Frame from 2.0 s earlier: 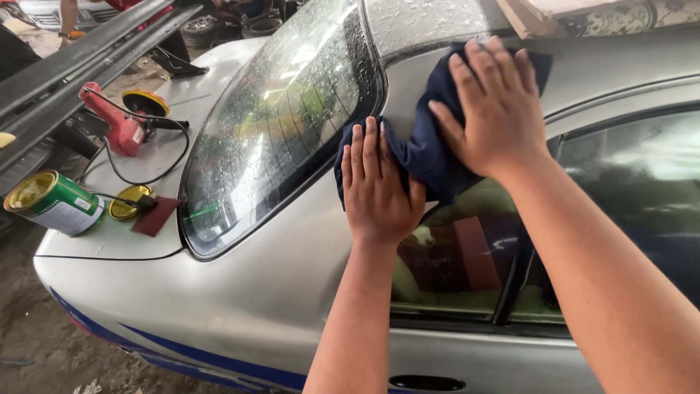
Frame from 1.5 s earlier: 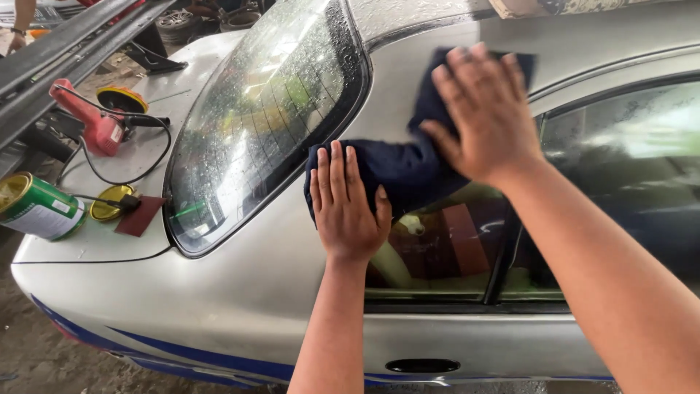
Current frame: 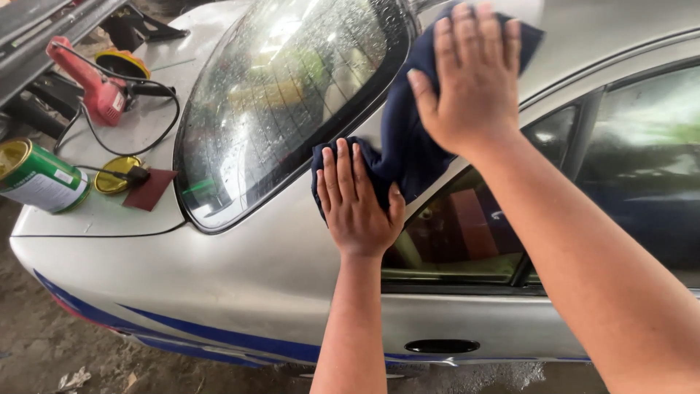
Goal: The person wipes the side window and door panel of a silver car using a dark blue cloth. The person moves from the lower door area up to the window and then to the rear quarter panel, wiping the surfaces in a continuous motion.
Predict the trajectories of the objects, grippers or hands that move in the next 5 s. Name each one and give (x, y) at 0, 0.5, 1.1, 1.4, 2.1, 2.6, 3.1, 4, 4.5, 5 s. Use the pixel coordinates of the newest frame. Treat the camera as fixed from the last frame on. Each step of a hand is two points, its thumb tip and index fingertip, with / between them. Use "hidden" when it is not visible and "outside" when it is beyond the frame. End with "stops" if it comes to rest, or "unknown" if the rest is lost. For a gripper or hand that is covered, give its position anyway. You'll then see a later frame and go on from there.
dark blue cloth: (410, 142) (423, 150) (423, 150) (394, 182) (399, 138) (391, 160) (406, 165) (470, 131) (483, 132) (467, 149)
left hand: (393, 185)/(355, 148) (389, 183)/(353, 148) (382, 191)/(346, 157) (383, 201)/(344, 161) (382, 172)/(340, 137) (382, 172)/(339, 134) (384, 173)/(343, 135) (432, 159)/(393, 117) stops
right hand: (411, 77)/(445, 24) (441, 99)/(463, 41) (444, 80)/(482, 22) (392, 155)/(392, 99) (391, 100)/(401, 47) (390, 126)/(395, 69) (411, 152)/(408, 98) (492, 63)/(516, 8) (516, 70)/(539, 11) (482, 123)/(487, 59)

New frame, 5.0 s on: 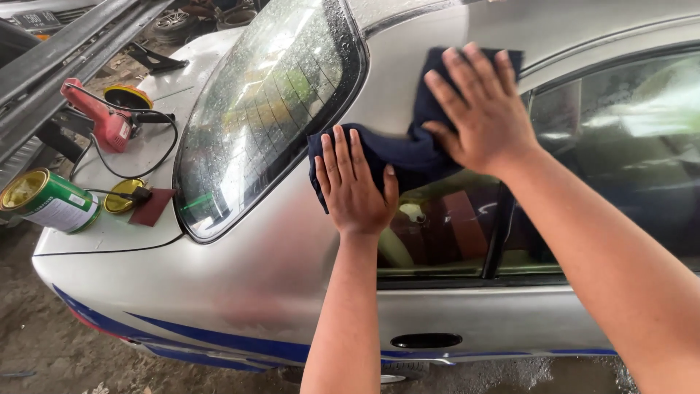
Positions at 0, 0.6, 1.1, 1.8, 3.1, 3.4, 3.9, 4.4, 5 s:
dark blue cloth: (418, 151) (416, 156) (429, 171) (424, 188) (449, 202) (443, 206) (444, 212) stops
left hand: (387, 166)/(352, 131) (387, 166)/(353, 130) (402, 188)/(373, 154) (410, 201)/(383, 167) (428, 221)/(414, 185) (435, 230)/(422, 193) stops
right hand: (426, 127)/(426, 72) (424, 133)/(428, 86) (437, 148)/(459, 97) (429, 177)/(439, 130) (454, 176)/(471, 134) (447, 181)/(468, 138) (447, 192)/(461, 152) stops

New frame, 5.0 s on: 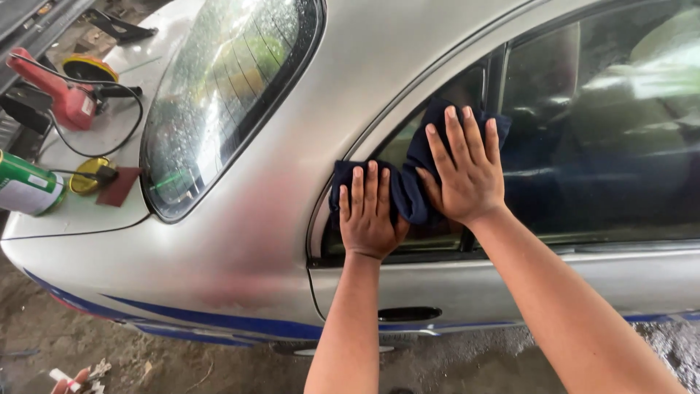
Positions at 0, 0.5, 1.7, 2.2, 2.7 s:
dark blue cloth: (412, 188) (414, 186) (389, 158) (383, 172) (365, 201)
left hand: (404, 207)/(387, 168) (404, 208)/(387, 171) (370, 185)/(362, 140) (367, 188)/(354, 144) (341, 210)/(332, 179)
right hand: (416, 167)/(427, 125) (419, 174)/(436, 138) (397, 135)/(430, 82) (392, 158)/(415, 112) (374, 202)/(369, 170)

